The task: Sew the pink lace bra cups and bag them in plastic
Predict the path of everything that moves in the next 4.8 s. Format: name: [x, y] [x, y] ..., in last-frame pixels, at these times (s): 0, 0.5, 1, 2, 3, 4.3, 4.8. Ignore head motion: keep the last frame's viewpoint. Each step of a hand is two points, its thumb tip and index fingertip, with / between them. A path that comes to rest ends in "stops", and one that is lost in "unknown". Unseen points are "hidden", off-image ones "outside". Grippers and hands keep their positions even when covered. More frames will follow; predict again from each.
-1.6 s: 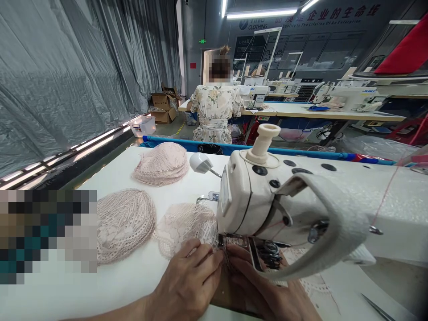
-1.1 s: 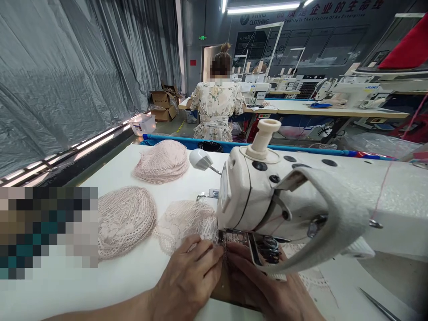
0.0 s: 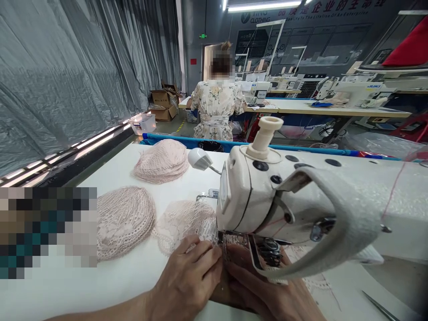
left hand: [223, 265]/[219, 275] [222, 265]/[221, 273] [223, 265]/[219, 275] [223, 267]/[218, 279] [222, 266]/[218, 279] [224, 271]/[229, 267] [223, 268]/[223, 271]
right hand: [238, 273]/[224, 264] [239, 271]/[228, 263] [241, 270]/[231, 263] [238, 273]/[229, 257] [239, 276]/[229, 258] [239, 272]/[227, 250] [239, 273]/[228, 251]

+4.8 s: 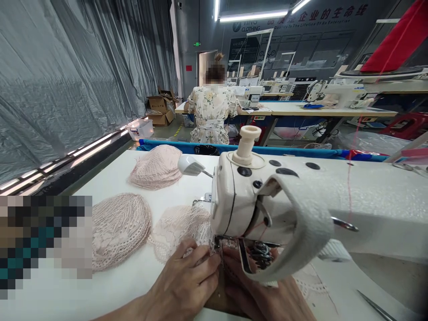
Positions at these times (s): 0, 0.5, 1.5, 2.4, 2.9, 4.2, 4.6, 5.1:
left hand: [219, 273]/[219, 276] [214, 271]/[219, 275] [206, 258]/[217, 266] [214, 271]/[219, 273] [213, 268]/[218, 268] [212, 266]/[217, 262] [214, 270]/[217, 268] [214, 268]/[217, 273]
right hand: [235, 278]/[224, 256] [233, 279]/[222, 257] [233, 275]/[223, 262] [228, 270]/[220, 258] [231, 274]/[219, 257] [228, 282]/[219, 265] [238, 278]/[226, 260] [241, 265]/[223, 252]

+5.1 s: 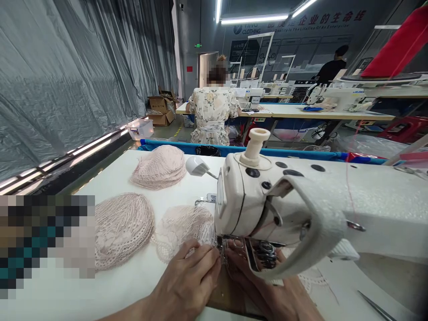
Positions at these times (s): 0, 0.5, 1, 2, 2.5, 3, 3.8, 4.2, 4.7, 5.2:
left hand: [218, 268]/[220, 273] [218, 267]/[219, 277] [219, 270]/[219, 275] [216, 269]/[217, 276] [217, 269]/[218, 279] [219, 271]/[219, 281] stops
right hand: [244, 265]/[226, 252] [240, 262]/[227, 250] [238, 269]/[224, 246] [249, 269]/[231, 253] [242, 274]/[227, 263] [245, 271]/[228, 260] [239, 277]/[225, 258] [239, 277]/[225, 260] stops

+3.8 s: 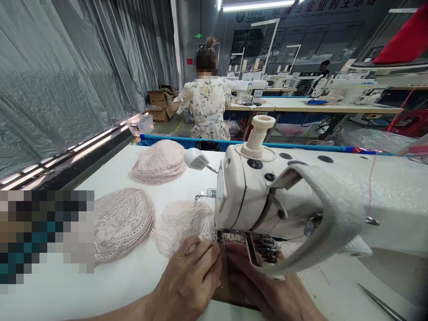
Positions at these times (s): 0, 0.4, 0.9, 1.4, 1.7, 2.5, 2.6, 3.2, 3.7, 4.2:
left hand: [219, 263]/[219, 273] [219, 263]/[219, 273] [220, 264]/[220, 275] [219, 262]/[220, 275] [221, 263]/[221, 272] [220, 263]/[223, 272] [220, 264]/[223, 271] [220, 263]/[223, 272] [221, 265]/[223, 271] [223, 268]/[227, 263]
right hand: [239, 270]/[225, 251] [239, 270]/[225, 254] [242, 270]/[229, 254] [240, 269]/[228, 253] [240, 269]/[227, 255] [240, 268]/[229, 255] [240, 270]/[228, 255] [239, 271]/[227, 255] [239, 270]/[227, 254] [241, 269]/[237, 269]

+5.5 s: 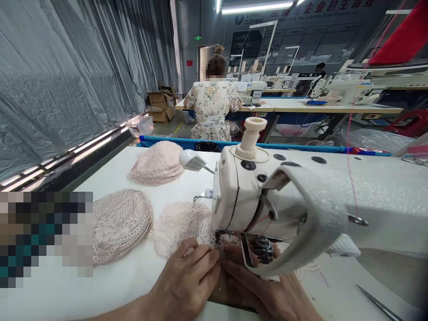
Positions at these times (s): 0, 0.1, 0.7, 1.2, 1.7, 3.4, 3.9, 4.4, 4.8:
pink lace bra cup: [194, 227] [193, 227] [193, 226] [189, 216] [224, 312] [235, 263] [234, 264] [233, 252] [227, 260]
left hand: [218, 272]/[221, 270] [218, 271]/[221, 273] [215, 263]/[219, 267] [207, 244]/[216, 240] [202, 285]/[204, 279] [212, 270]/[215, 279] [215, 274]/[217, 278] [217, 278]/[222, 277] [210, 251]/[216, 256]
right hand: [235, 266]/[223, 261] [238, 269]/[223, 260] [236, 268]/[222, 256] [273, 250]/[269, 258] [249, 271]/[256, 288] unknown

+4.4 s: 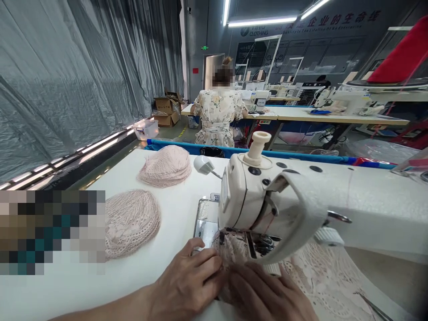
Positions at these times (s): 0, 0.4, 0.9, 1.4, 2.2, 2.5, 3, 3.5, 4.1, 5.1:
pink lace bra cup: [237, 252] [231, 260] [233, 252] [236, 245] [207, 318] [208, 315] outside [216, 308] [239, 296] [226, 262]
left hand: [223, 276]/[227, 276] [216, 251]/[221, 256] [215, 253]/[224, 253] [218, 260]/[226, 259] unknown
right hand: [232, 320]/[227, 275] [226, 293]/[229, 243] [231, 310]/[227, 267] [229, 301]/[229, 263] outside/[236, 304] [248, 278]/[246, 260] [233, 291]/[236, 299] [231, 269]/[251, 298] [253, 252]/[252, 269] outside/[230, 304]

